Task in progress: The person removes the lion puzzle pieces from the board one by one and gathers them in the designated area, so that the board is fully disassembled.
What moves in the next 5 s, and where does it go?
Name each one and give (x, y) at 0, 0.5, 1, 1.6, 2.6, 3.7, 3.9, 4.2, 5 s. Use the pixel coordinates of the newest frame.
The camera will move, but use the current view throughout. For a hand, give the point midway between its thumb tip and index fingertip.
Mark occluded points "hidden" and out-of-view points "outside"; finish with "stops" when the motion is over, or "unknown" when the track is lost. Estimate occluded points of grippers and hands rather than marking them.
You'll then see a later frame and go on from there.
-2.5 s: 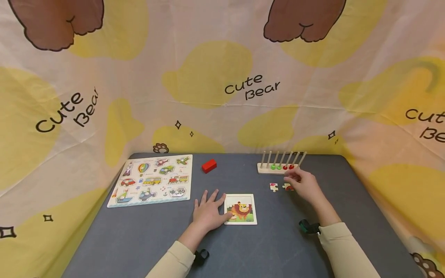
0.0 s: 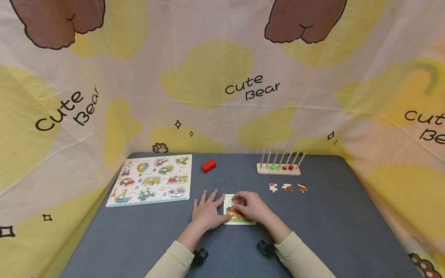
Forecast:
jigsaw piece with white, green and orange patches: (229, 208) (230, 208) (231, 207) (231, 206) (232, 201) (248, 190) (250, 189) (255, 189) (267, 190)
right hand: (229, 205) (226, 208) (226, 209) (227, 208) (230, 201) (246, 190) (249, 189) (254, 188) (266, 189)

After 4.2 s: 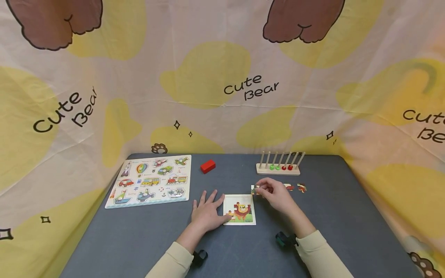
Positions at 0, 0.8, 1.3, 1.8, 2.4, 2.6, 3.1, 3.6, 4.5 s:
jigsaw piece with white, green and orange patches: (254, 189) (266, 190) (272, 194) (274, 197) stops
right hand: (253, 188) (266, 189) (272, 192) (274, 195) (274, 196) (274, 197) (276, 191) (272, 187) (256, 191)

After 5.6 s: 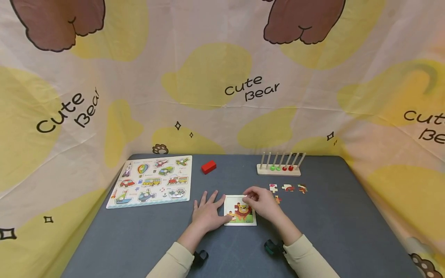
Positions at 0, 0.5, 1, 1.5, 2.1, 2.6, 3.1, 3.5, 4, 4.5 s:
red and orange lion mane jigsaw piece: (240, 208) (240, 208) (239, 207) (239, 207) (240, 205) (242, 203) (246, 203) (253, 202) (265, 199) (273, 198)
right hand: (241, 198) (236, 203) (234, 209) (234, 208) (234, 204) (237, 199) (242, 200) (248, 197) (260, 192) (268, 190)

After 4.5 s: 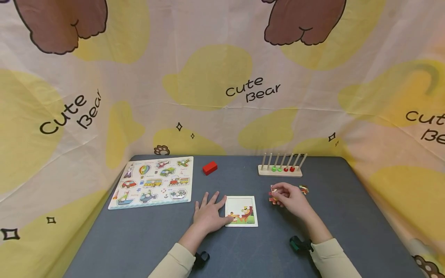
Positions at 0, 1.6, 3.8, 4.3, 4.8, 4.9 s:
red and orange lion mane jigsaw piece: (274, 199) (293, 201) hidden hidden (292, 200) (292, 200)
right hand: (270, 191) (289, 197) (273, 195) (262, 197) (253, 200) (251, 201)

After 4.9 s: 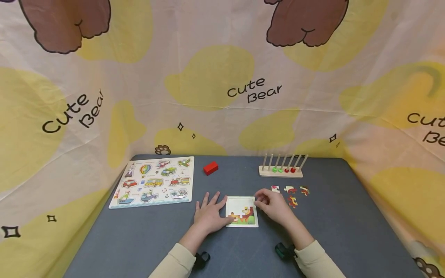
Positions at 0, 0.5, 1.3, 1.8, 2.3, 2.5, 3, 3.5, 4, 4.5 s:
yellow and red lion face jigsaw piece: (249, 210) (249, 210) (248, 209) (248, 209) (249, 207) (253, 204) (259, 196) (269, 194) (280, 194) (293, 198)
right hand: (252, 201) (245, 207) (245, 211) (245, 212) (247, 206) (249, 202) (255, 194) (268, 192) (282, 192) (293, 194)

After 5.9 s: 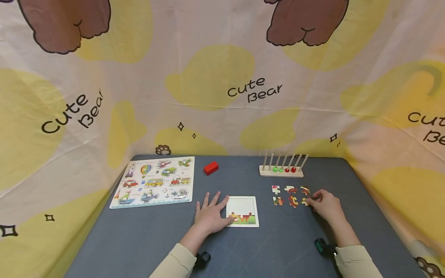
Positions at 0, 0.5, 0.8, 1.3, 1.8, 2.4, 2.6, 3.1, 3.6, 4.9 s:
right hand: (309, 200) (308, 197) (304, 194) (293, 194) (276, 195) (261, 198) (255, 200) (247, 204) (240, 209) (232, 216)

